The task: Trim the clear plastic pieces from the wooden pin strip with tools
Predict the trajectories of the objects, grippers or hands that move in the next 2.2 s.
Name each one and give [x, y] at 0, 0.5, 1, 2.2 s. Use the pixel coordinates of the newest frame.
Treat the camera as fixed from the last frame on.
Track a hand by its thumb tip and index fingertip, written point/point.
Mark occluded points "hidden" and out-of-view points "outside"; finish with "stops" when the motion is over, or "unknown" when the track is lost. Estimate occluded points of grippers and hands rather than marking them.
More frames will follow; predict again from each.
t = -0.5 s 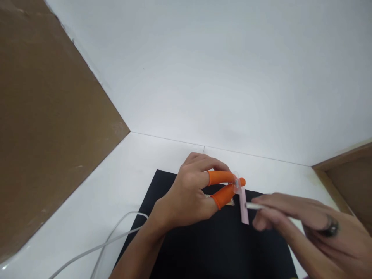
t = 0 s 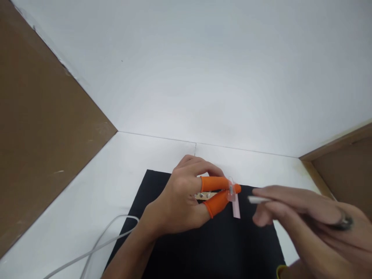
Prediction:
white nail file: [267, 201] [252, 204] [260, 217] [243, 215]
right hand: [260, 201]/[249, 196] [256, 203]/[245, 199] [261, 218]/[249, 212] [253, 215]/[241, 204]

